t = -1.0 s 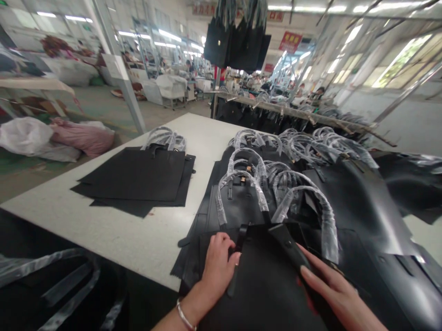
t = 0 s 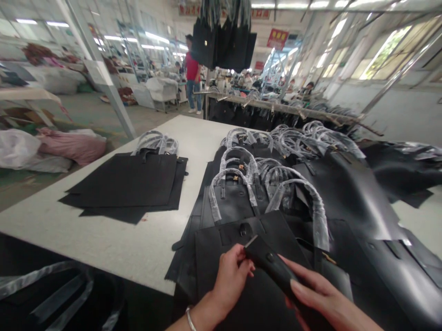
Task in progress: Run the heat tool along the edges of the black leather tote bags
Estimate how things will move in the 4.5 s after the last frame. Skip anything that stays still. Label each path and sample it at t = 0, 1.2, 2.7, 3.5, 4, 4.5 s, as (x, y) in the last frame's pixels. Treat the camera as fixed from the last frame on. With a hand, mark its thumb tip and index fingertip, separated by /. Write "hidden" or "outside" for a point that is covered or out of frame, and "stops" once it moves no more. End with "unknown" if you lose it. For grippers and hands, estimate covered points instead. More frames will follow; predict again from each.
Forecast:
black handheld heat tool with hose: (280, 271) (280, 278) (264, 250) (258, 225) (255, 265) (257, 257)
black leather tote panel with wrapped handle and buckle strap: (252, 280) (255, 281) (243, 273) (244, 276) (248, 284) (250, 283)
left hand: (253, 261)/(256, 259) (250, 250)/(256, 267) (220, 230)/(214, 222) (226, 233)/(225, 227) (223, 237)/(223, 232) (223, 236)/(224, 233)
right hand: (287, 278)/(272, 258) (287, 305)/(272, 259) (260, 263)/(256, 239) (254, 233)/(254, 222) (258, 284)/(246, 256) (256, 274)/(249, 246)

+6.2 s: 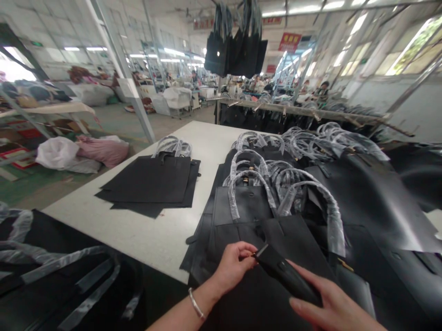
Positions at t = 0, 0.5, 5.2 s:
black handheld heat tool with hose: (287, 274) (293, 256) (246, 257)
black leather tote panel with wrapped handle and buckle strap: (262, 280) (266, 280) (343, 255)
left hand: (258, 261)/(259, 255) (260, 260)/(261, 252) outside/(369, 321)
right hand: (292, 298)/(281, 262) (294, 274)/(292, 246) outside

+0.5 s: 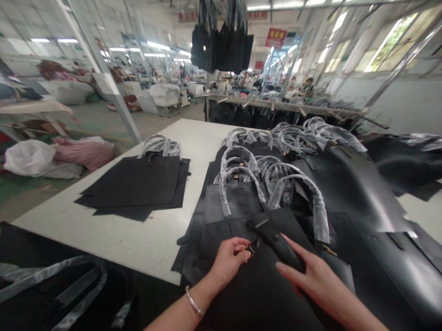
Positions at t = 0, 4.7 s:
black handheld heat tool with hose: (282, 248) (241, 253)
black leather tote panel with wrapped handle and buckle strap: (257, 274) (327, 244)
left hand: (251, 255)/(252, 247) outside/(351, 302)
right hand: (283, 266)/(281, 239) outside

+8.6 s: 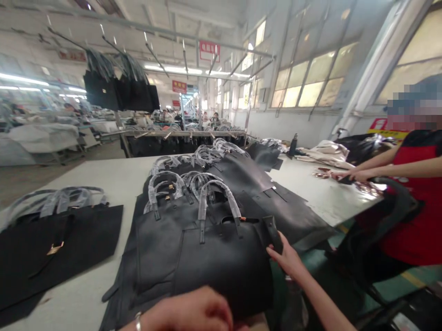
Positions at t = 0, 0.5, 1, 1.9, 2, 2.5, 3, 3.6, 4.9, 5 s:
black handheld heat tool with hose: (275, 241) (283, 259) (268, 236) (253, 243) (252, 240) (235, 244) (222, 234) (187, 231) (211, 244) (211, 244)
left hand: (224, 326)/(228, 321) (252, 262)/(251, 244) (251, 260)/(250, 243) (227, 259)/(231, 253) (224, 262)/(229, 254) (223, 264)/(225, 254) (190, 248)/(189, 234) (183, 251)/(175, 251) (181, 241)/(177, 244) (181, 238)/(177, 241)
right hand: (270, 247)/(275, 231) (264, 249)/(263, 246) (258, 232)/(261, 234) (249, 250)/(250, 239) (245, 244)/(246, 237) (231, 250)/(233, 238) (214, 238)/(221, 226) (183, 237)/(182, 232) (216, 259)/(213, 245) (216, 259)/(212, 246)

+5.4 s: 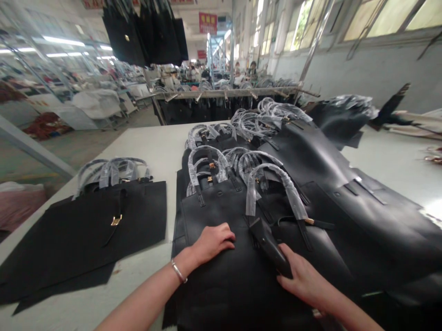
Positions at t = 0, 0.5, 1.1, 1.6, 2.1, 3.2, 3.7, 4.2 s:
black handheld heat tool with hose: (272, 249) (272, 249) (260, 262) (254, 249) (284, 249) (369, 264) outside (364, 284)
black leather tote panel with wrapped handle and buckle strap: (259, 274) (259, 274) (259, 274) (259, 274) (259, 274) hidden (326, 252) (306, 275)
left hand: (235, 242)/(233, 240) (235, 250)/(230, 237) (231, 262)/(223, 235) (232, 261)/(221, 234) (237, 241)/(227, 231) unknown
right hand: (283, 275)/(275, 256) (282, 276)/(272, 251) (273, 292)/(250, 248) (258, 268)/(245, 253) (297, 289)/(275, 233) (373, 295)/(349, 244) outside/(421, 290) (376, 316)/(353, 265)

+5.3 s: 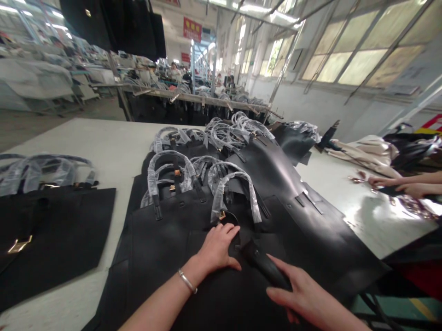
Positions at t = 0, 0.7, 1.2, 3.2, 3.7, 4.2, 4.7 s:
black handheld heat tool with hose: (267, 268) (252, 254) (247, 279) (315, 307) (286, 289) (287, 288) (288, 298)
black leather tote panel with wrapped handle and buckle strap: (238, 276) (235, 271) (235, 271) (235, 271) (237, 289) (240, 291) (239, 294)
left hand: (240, 273)/(241, 230) (218, 247)/(224, 231) (196, 233)/(198, 227) (254, 251)/(249, 255) (263, 279)/(265, 255) (261, 289)/(262, 255) (248, 283)/(245, 268)
right hand: (271, 290)/(261, 255) (255, 270)/(245, 245) (256, 310)/(240, 267) (314, 330)/(300, 277) (299, 330)/(279, 271) outside/(277, 272) outside/(279, 277)

